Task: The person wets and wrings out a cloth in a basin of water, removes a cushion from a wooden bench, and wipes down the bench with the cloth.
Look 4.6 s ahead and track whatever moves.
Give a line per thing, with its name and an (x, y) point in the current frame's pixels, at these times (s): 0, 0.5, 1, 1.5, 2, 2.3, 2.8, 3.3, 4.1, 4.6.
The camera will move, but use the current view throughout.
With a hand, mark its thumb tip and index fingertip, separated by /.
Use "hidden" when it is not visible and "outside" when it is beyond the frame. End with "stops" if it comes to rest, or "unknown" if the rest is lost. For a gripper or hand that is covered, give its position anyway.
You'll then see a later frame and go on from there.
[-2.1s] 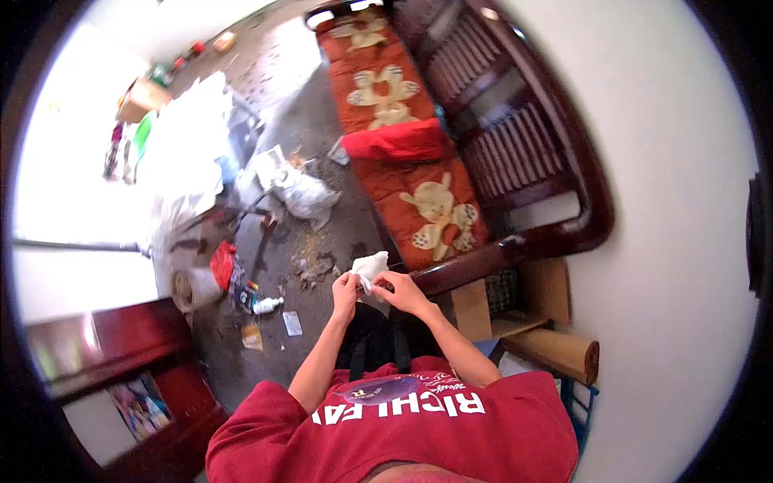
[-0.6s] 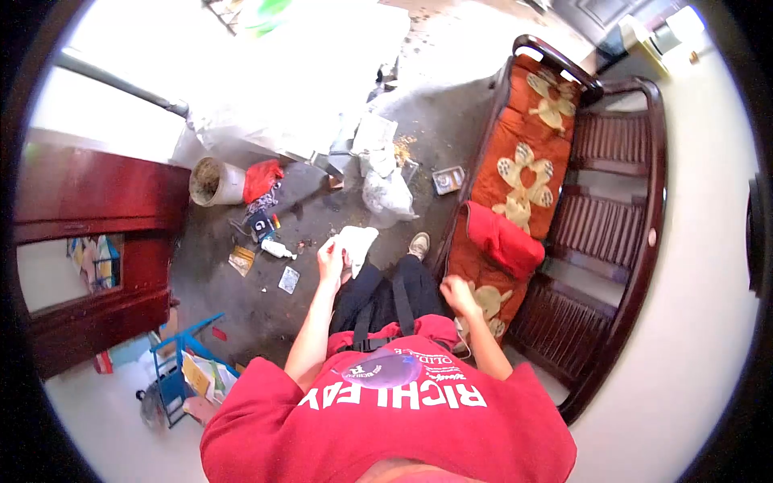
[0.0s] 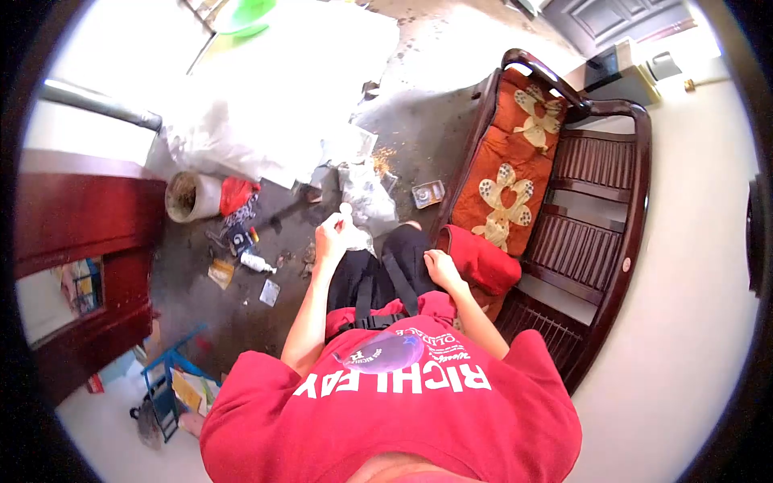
white cloth: (354, 233) (398, 156) (455, 65) outside outside outside outside (251, 14) (263, 35) (259, 26)
left hand: (347, 218)/(344, 221) (399, 142)/(394, 148) (456, 52)/(449, 60) outside outside outside outside (276, 10)/(269, 14) (280, 10)/(280, 17) (258, 35)/(262, 38)
right hand: (425, 256)/(426, 256) (442, 190)/(444, 192) (460, 75)/(457, 68) (440, 1)/(441, 5) outside outside outside outside (268, 20)/(256, 32) (252, 19)/(253, 21)

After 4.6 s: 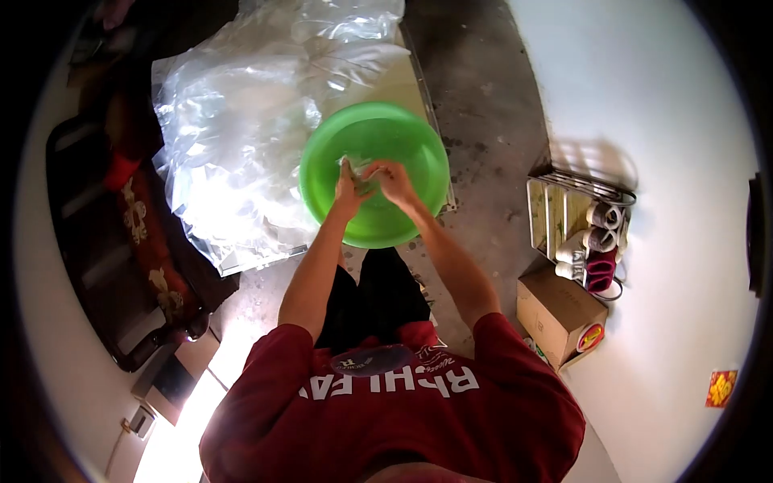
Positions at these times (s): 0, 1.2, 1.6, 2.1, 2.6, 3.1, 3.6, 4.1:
white cloth: (360, 175) (382, 173) (375, 164) (377, 180) (380, 174) (387, 164) (387, 169) (376, 179)
left hand: (344, 162)/(355, 165) (366, 167)/(367, 171) (353, 185)/(355, 186) (357, 158)/(371, 164) (371, 154)/(378, 166) (368, 171)/(368, 174) (360, 174)/(361, 175) (371, 158)/(382, 163)
right hand: (377, 178)/(365, 174) (398, 170)/(408, 170) (380, 178)/(379, 161) (382, 187)/(377, 169) (381, 181)/(388, 179) (397, 172)/(399, 157) (391, 166)/(389, 160) (391, 166)/(389, 165)

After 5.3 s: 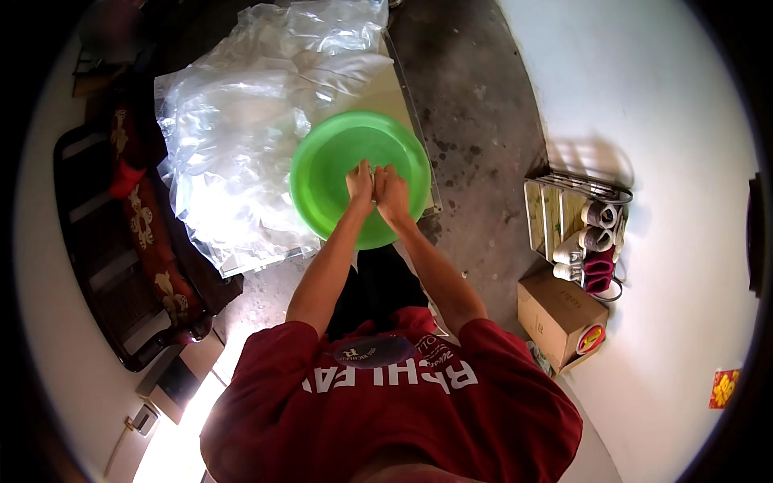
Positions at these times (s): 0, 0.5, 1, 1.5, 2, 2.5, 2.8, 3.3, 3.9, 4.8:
white cloth: (372, 179) (377, 179) (383, 188) (367, 205) (365, 238) (313, 324) (295, 354) (254, 395) (219, 375) (187, 350)
left hand: (366, 160)/(373, 170) (374, 156)/(377, 180) (381, 161)/(375, 174) (368, 186)/(370, 190) (356, 219)/(362, 219) (296, 318)/(304, 314) (281, 355)/(287, 349) (251, 401)/(248, 390) (216, 386)/(220, 379) (194, 360)/(195, 360)
right hand: (376, 170)/(381, 178) (378, 173)/(384, 180) (387, 183)/(394, 177) (456, 386)/(458, 373) outside outside outside (246, 408)/(240, 401) (224, 372)/(218, 369) (189, 346)/(184, 343)

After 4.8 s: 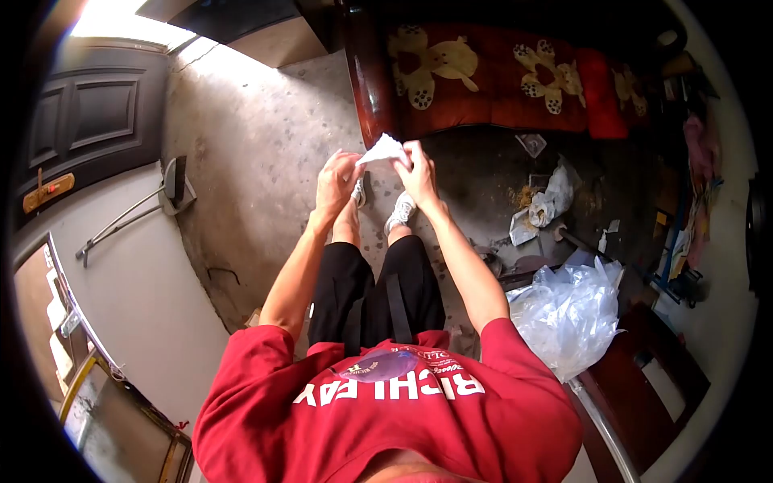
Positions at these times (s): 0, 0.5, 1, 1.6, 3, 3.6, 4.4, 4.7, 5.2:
white cloth: (385, 151) (379, 120) (380, 118) (365, 61) (358, 17) (343, 4) outside outside (354, 9)
left hand: (362, 165)/(359, 161) (369, 151)/(365, 142) (371, 130)/(367, 107) (377, 79)/(370, 57) (359, 39)/(352, 20) (346, 13)/(334, 8) outside outside (351, 23)/(347, 20)
right hand: (395, 162)/(403, 150) (401, 147)/(404, 136) (396, 136)/(398, 119) (381, 87)/(377, 67) (363, 33)/(359, 18) (352, 1)/outside outside outside (362, 13)/(365, 7)

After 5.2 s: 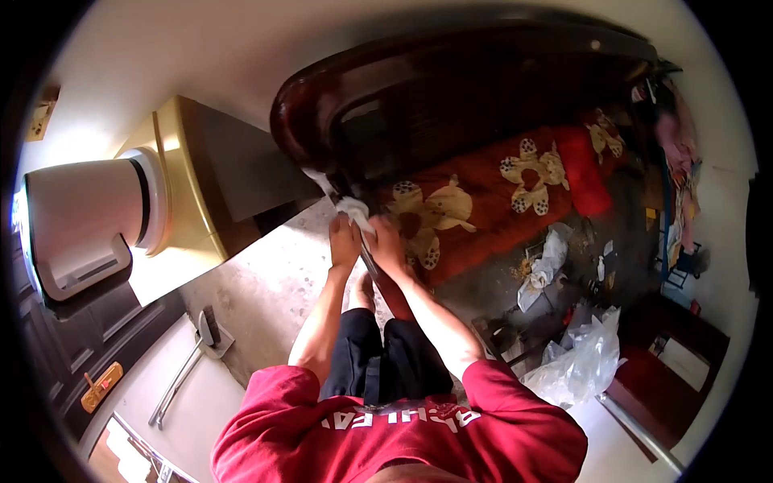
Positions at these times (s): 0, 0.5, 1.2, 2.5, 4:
white cloth: (355, 214) (422, 295) (462, 337) (518, 232) (353, 77)
left hand: (354, 223)/(348, 215) (404, 292)/(395, 299) (441, 330)/(440, 331) (509, 241)/(506, 239) (342, 88)/(319, 72)
right hand: (369, 232)/(371, 225) (432, 305)/(441, 303) (477, 332)/(468, 328) (530, 226)/(531, 221) (356, 96)/(335, 73)

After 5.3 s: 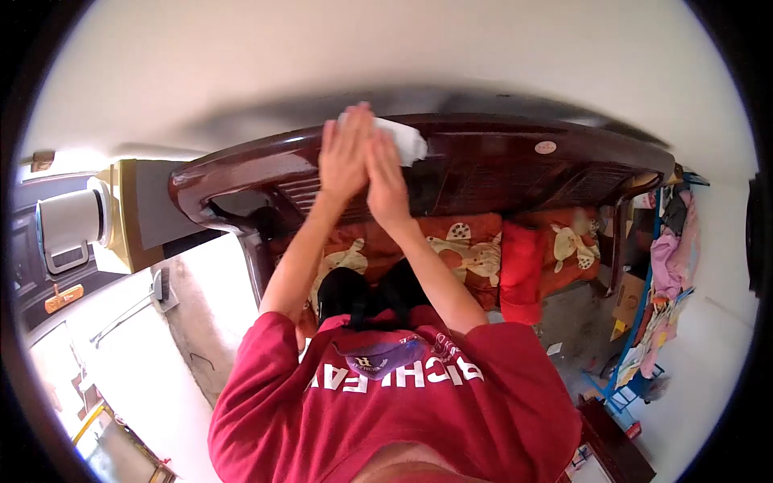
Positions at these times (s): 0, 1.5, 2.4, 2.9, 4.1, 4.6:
white cloth: (389, 139) (381, 136) (500, 136) (544, 141) (276, 154) (461, 130)
left hand: (370, 144)/(367, 112) (360, 142)/(353, 117) (514, 139)/(512, 116) (555, 153)/(561, 130) (282, 158)/(264, 143) (467, 132)/(470, 111)
right hand: (374, 166)/(370, 138) (365, 169)/(356, 139) (499, 156)/(512, 131) (528, 157)/(559, 142) (291, 184)/(269, 161) (465, 144)/(475, 122)

